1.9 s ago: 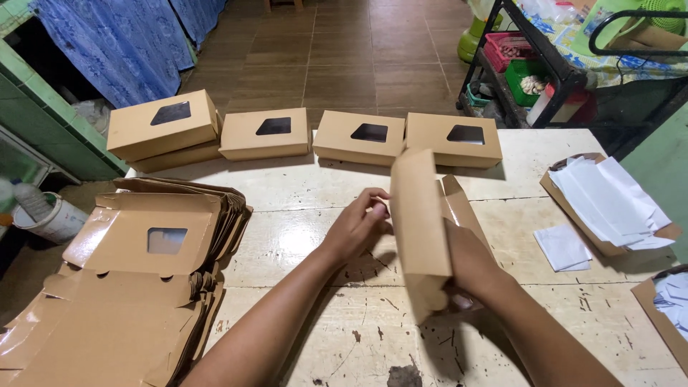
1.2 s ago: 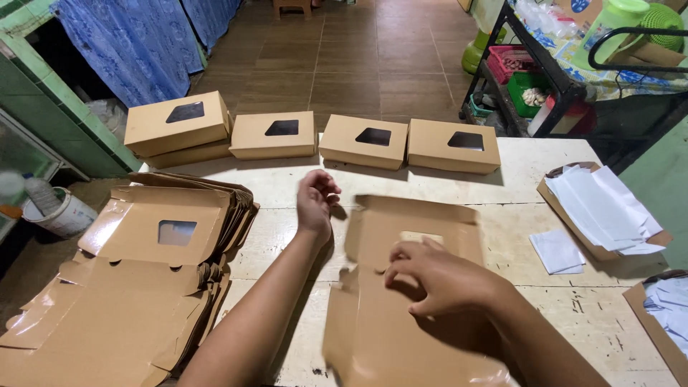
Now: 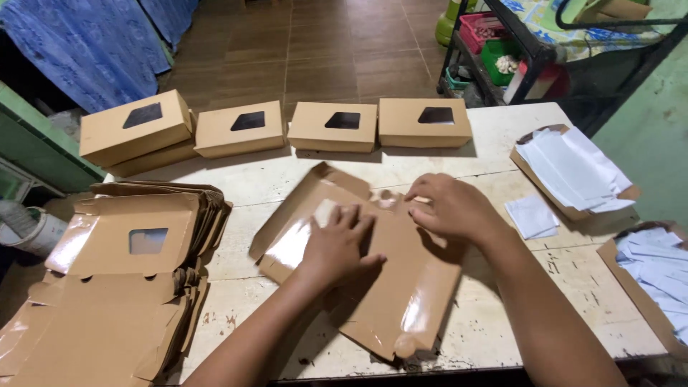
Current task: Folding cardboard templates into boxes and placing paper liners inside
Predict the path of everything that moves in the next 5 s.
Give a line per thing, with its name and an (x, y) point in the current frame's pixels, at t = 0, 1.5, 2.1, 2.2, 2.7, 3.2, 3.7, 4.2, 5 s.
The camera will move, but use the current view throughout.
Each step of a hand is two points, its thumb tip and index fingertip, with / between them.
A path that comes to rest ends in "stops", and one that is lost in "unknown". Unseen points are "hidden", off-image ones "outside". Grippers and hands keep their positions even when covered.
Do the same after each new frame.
brown cardboard box template with window: (363, 258) (337, 252) (318, 256) (320, 258) (326, 247) (333, 245) (336, 243) (331, 243) (329, 245)
left hand: (384, 259)/(374, 218) (406, 203)/(415, 199) (391, 217)/(396, 203) (387, 214)/(394, 203) (376, 202)/(382, 191) (381, 197)/(383, 182) (387, 202)/(392, 192) (388, 206)/(394, 193) (388, 207)/(396, 199)
right hand: (412, 214)/(411, 205) (428, 210)/(427, 212) (406, 220)/(405, 217) (406, 219)/(408, 216) (404, 198)/(409, 195) (401, 195)/(393, 182) (416, 187)/(409, 197) (398, 194)/(392, 204) (395, 199)/(395, 206)

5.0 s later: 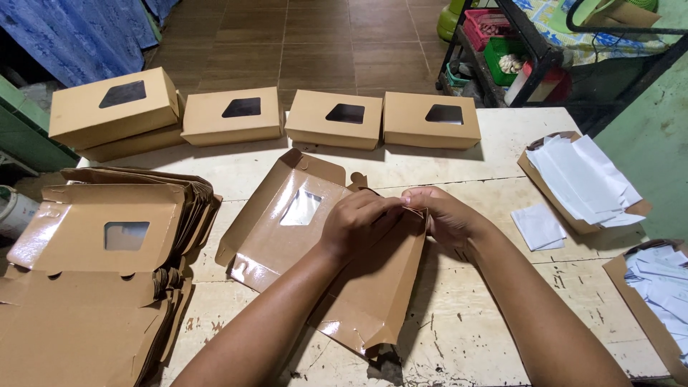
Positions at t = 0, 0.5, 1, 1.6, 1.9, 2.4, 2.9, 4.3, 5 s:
brown cardboard box template with window: (329, 247) (330, 248) (331, 249) (325, 247) (326, 247) (321, 242) (320, 241) (322, 239) (358, 221)
left hand: (394, 210)/(404, 203) (402, 214)/(410, 203) (402, 216)/(412, 201) (389, 205)/(398, 186) (399, 206)/(405, 188) (380, 202)/(394, 184) (385, 199)/(393, 183) (398, 212)/(414, 181) (397, 282)/(405, 277)
right hand: (401, 201)/(400, 209) (402, 201)/(404, 211) (444, 196)/(386, 170) (405, 182)/(398, 190) (412, 203)/(381, 168) (390, 192)/(388, 184) (397, 199)/(399, 153) (401, 185)/(404, 170) (433, 169)/(422, 160)

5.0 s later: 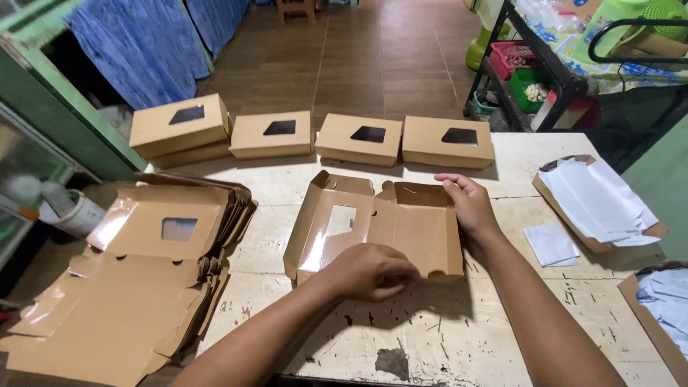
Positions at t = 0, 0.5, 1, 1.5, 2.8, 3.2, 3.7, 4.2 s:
brown cardboard box template with window: (374, 229) (356, 221) (355, 220) stops
left hand: (406, 285)/(415, 281) (403, 244)/(399, 238) (391, 227)/(395, 229) (393, 226)/(401, 229) (394, 231)/(400, 239) (392, 228)/(401, 230) (395, 233)/(406, 228) (401, 238)/(405, 235)
right hand: (446, 185)/(437, 178) (430, 225)/(423, 214) (435, 224)/(430, 225) (412, 228)/(435, 230) (406, 243)/(387, 221) (405, 233)/(394, 214) (400, 221)/(389, 207) (399, 220)/(388, 207)

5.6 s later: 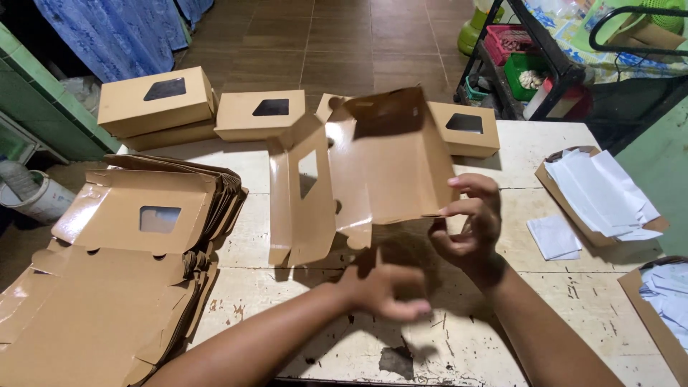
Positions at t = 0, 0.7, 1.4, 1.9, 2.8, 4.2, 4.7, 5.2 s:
brown cardboard box template with window: (360, 172) (391, 149) (439, 215) (437, 216) (440, 210) (439, 192) (421, 186) (407, 160)
left hand: (424, 310)/(424, 306) (344, 196)/(377, 196) (387, 215)/(389, 180) (383, 209)/(386, 181) (374, 203)/(378, 190) (373, 198)/(368, 203) (354, 182)/(367, 187) (352, 189)/(367, 199)
right hand: (436, 227)/(447, 213) (382, 243)/(375, 225) (386, 223)/(384, 220) (418, 238)/(415, 234) (388, 217)/(388, 208) (383, 224)/(388, 219) (373, 253)/(369, 211) (399, 240)/(396, 224)

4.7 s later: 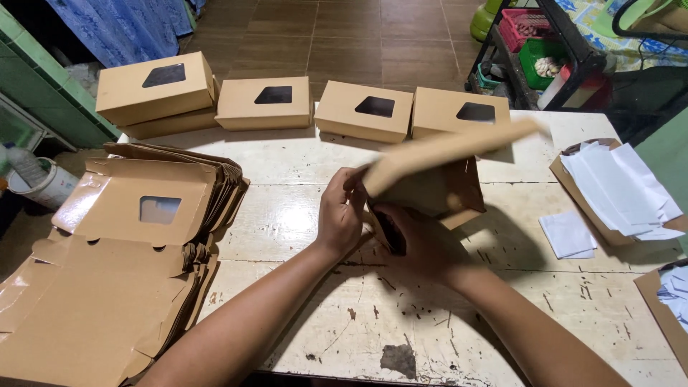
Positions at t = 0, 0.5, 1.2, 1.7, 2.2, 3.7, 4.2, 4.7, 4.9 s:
brown cardboard box template with window: (430, 181) (416, 152) (374, 146) (383, 159) (386, 167) (364, 159) stops
left hand: (360, 175)/(373, 181) (358, 183)/(374, 193) (301, 157)/(317, 158) (310, 153)/(329, 170) (340, 179)/(277, 135) (389, 215)/(381, 211) stops
right hand: (378, 249)/(375, 205) (406, 235)/(402, 219) (490, 185)/(482, 172) (450, 166)/(441, 167) (449, 162)/(448, 161) (399, 210)/(403, 200) (395, 207)/(402, 199) (402, 208)/(403, 205) (402, 208)/(402, 204)

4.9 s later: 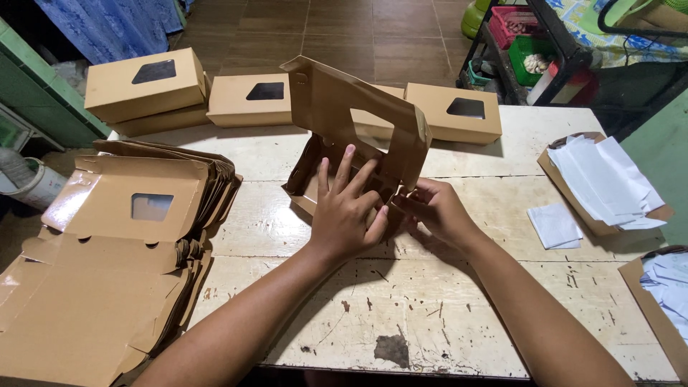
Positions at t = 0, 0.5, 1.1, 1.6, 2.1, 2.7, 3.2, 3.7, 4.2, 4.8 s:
brown cardboard box template with window: (357, 154) (361, 151) (364, 148) (366, 149) (380, 161) (386, 163) (369, 190) (358, 177) (350, 175) (345, 179)
left hand: (386, 208)/(375, 210) (387, 210)/(379, 211) (386, 209)/(379, 207) (393, 214)/(382, 211) (405, 247)/(405, 223) (405, 248)/(406, 232) (393, 234)/(384, 190) (389, 238)/(370, 203) (369, 202)/(371, 195) (387, 209)/(377, 218)
right hand: (394, 203)/(395, 199) (398, 199)/(397, 194) (394, 204)/(397, 198) (393, 198)/(388, 191) (420, 167)/(419, 199) (464, 171)/(444, 173) (435, 184)/(429, 168) (402, 201)/(401, 191) (400, 200)/(408, 202) (395, 204)/(401, 202)

